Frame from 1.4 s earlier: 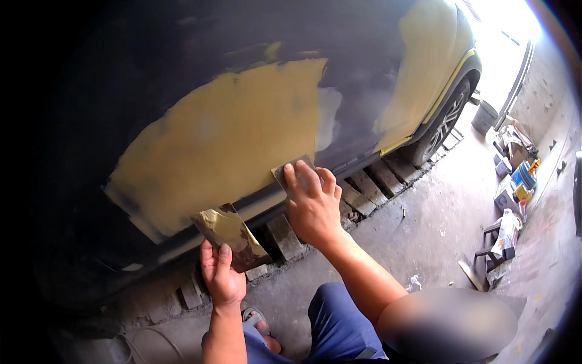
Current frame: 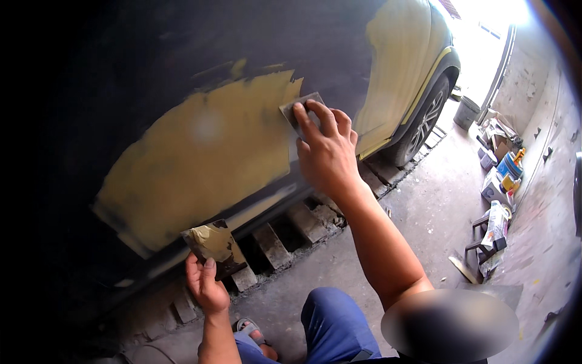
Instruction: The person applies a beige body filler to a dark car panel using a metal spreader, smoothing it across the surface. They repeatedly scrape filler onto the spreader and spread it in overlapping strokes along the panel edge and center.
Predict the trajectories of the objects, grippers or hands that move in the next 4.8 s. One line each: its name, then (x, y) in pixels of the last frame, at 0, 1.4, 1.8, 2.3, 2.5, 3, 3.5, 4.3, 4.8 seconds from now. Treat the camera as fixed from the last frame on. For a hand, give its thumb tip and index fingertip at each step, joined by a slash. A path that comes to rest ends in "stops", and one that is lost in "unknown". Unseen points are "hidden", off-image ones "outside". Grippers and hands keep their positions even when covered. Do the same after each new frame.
small metal spreader: (305, 115) (293, 122) (290, 181) (308, 118) (307, 162) (320, 95) (326, 98) (314, 107) (314, 135)
wide metal plate with beige filler: (215, 249) (219, 256) (219, 255) (220, 257) (219, 256) (223, 256) (224, 254) stops
left hand: (209, 261)/(203, 245) (210, 267)/(203, 248) (212, 267)/(207, 248) (211, 269)/(206, 251) (211, 268)/(206, 249) (214, 266)/(208, 247) (216, 263)/(210, 242) (217, 261)/(211, 241) (221, 264)/(216, 243)
right hand: (307, 140)/(301, 104) (294, 156)/(289, 118) (294, 204)/(283, 175) (310, 147)/(306, 111) (308, 189)/(301, 158) (316, 129)/(317, 92) (323, 131)/(324, 91) (316, 135)/(314, 101) (312, 161)/(310, 127)

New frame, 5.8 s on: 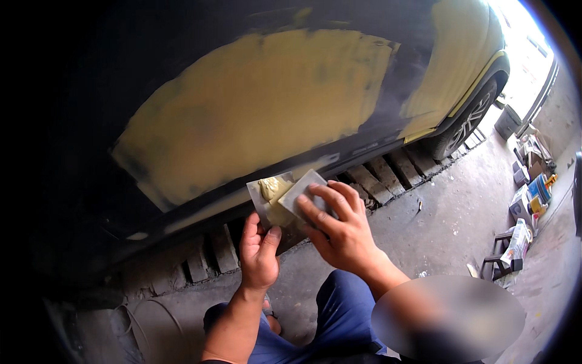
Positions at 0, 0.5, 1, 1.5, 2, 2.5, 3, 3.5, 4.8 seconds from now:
small metal spreader: (307, 197) (382, 114) (376, 92) (375, 110) (365, 147) (327, 201) (373, 97) (381, 126) (358, 154)
wide metal plate with beige filler: (276, 201) (262, 204) (263, 208) (264, 209) (268, 208) (270, 211) (260, 210) (263, 209) (258, 201)
left hand: (275, 227)/(271, 203) (260, 225)/(257, 204) (261, 225)/(255, 203) (261, 225)/(256, 203) (262, 223)/(258, 199) (261, 226)/(253, 199) (253, 223)/(245, 199) (256, 222)/(249, 197) (256, 218)/(248, 194)
right hand: (311, 229)/(301, 200) (376, 142)/(382, 109) (376, 119)/(376, 82) (372, 136)/(372, 103) (361, 169)/(364, 140) (333, 229)/(325, 205) (366, 121)/(373, 86) (374, 152)/(381, 118) (355, 184)/(354, 150)

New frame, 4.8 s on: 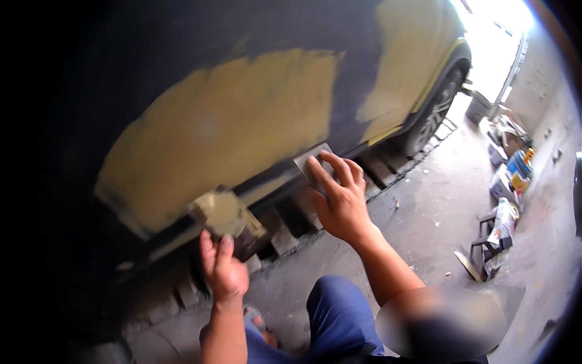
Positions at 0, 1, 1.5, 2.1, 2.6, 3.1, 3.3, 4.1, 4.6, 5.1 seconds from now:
small metal spreader: (316, 165) (322, 122) (326, 121) (321, 138) (329, 126) (290, 248) (293, 245) (303, 232) (309, 223) (274, 254)
wide metal plate with beige filler: (227, 222) (226, 230) (226, 229) (225, 231) (230, 231) (249, 233) (245, 233) (320, 241) (261, 267) (222, 281)
left hand: (227, 238)/(218, 217) (223, 244)/(214, 224) (223, 243)/(216, 223) (223, 243)/(216, 223) (226, 244)/(220, 222) (245, 244)/(237, 220) (240, 246)/(231, 224) (271, 268)/(274, 250) (252, 279)/(248, 261) (218, 307)/(208, 292)
right hand: (318, 194)/(312, 162) (318, 148)/(316, 115) (321, 145)/(322, 113) (319, 160)/(317, 130) (328, 150)/(327, 120) (295, 275)/(281, 252) (323, 250)/(317, 229) (335, 244)/(329, 224) (316, 248)/(303, 231) (283, 278)/(270, 256)

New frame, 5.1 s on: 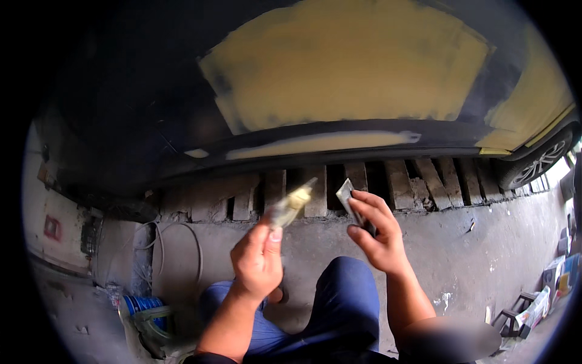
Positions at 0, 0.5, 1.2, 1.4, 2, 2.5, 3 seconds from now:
small metal spreader: (355, 204) (319, 215) (223, 172) (214, 169) (211, 163) (209, 162) (206, 161)
wide metal plate with beige filler: (291, 206) (178, 199) (137, 152) stops
left hand: (273, 231)/(271, 211) (168, 208)/(169, 196) (128, 157)/(130, 149) stops
right hand: (351, 232)/(350, 203) (330, 224)/(318, 196) (225, 199)/(213, 169) (218, 193)/(203, 166) (212, 184)/(198, 159) stops

